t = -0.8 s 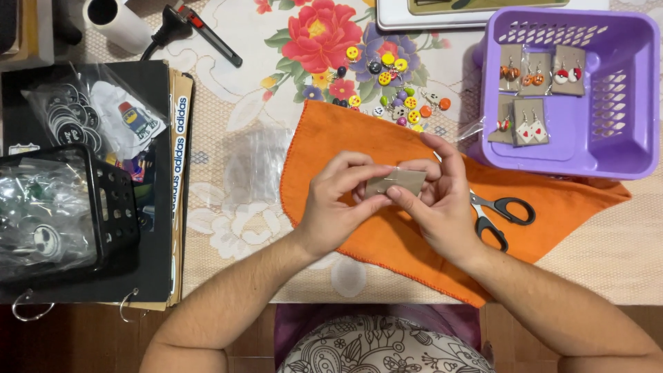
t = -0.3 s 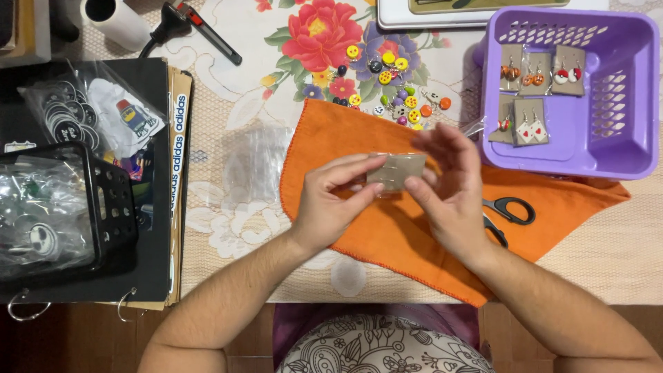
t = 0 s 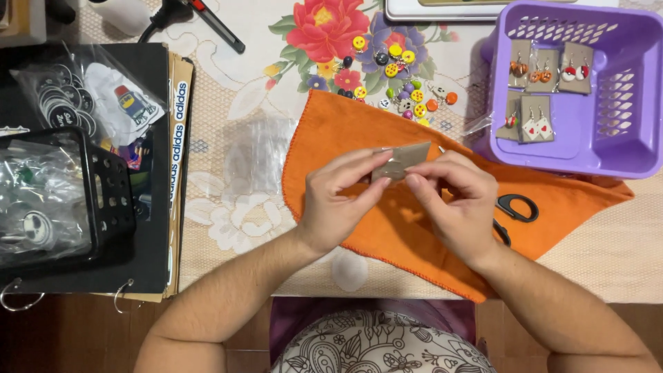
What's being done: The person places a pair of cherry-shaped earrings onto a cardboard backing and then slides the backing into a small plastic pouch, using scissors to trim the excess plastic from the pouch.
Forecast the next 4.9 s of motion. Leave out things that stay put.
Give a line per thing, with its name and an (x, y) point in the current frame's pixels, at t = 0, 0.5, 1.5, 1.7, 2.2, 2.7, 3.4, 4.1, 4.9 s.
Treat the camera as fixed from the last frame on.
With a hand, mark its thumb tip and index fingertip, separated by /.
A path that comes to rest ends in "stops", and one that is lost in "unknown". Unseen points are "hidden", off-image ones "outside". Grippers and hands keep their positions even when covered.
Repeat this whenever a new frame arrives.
cardboard earring card in clear plastic pouch: (401, 162) (403, 162) (410, 156) (408, 154) (408, 150) (393, 150) (401, 162) (401, 167) (408, 175)
left hand: (389, 178)/(388, 151) (391, 182)/(395, 161) (388, 180)/(396, 163) (393, 181)/(401, 166) (397, 182)/(409, 168) (381, 177)/(371, 139) (385, 188)/(379, 147) (389, 188)/(385, 150) (398, 197)/(399, 159)
right hand: (406, 175)/(410, 166) (400, 171)/(404, 165) (409, 168)/(410, 163) (405, 166)/(407, 163) (414, 160)/(413, 153) (406, 190)/(407, 173) (409, 208)/(425, 153) (449, 162)/(446, 153) (412, 187)/(411, 179)

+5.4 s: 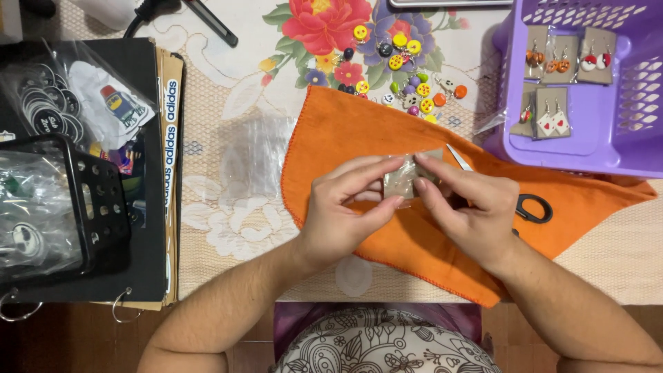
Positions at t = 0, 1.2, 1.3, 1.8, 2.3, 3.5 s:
cardboard earring card in clear plastic pouch: (412, 174) (412, 179) (413, 180) (411, 178) (417, 174) (414, 189)
left hand: (400, 198)/(396, 158) (397, 204)/(396, 163) (398, 206)/(398, 165) (394, 201)/(393, 159) (382, 205)/(386, 158) (387, 190)/(399, 184)
right hand: (421, 178)/(422, 156) (428, 213)/(416, 178) (429, 214)/(416, 176) (433, 212)/(424, 206) (435, 193)/(435, 201) (433, 210)/(420, 195)

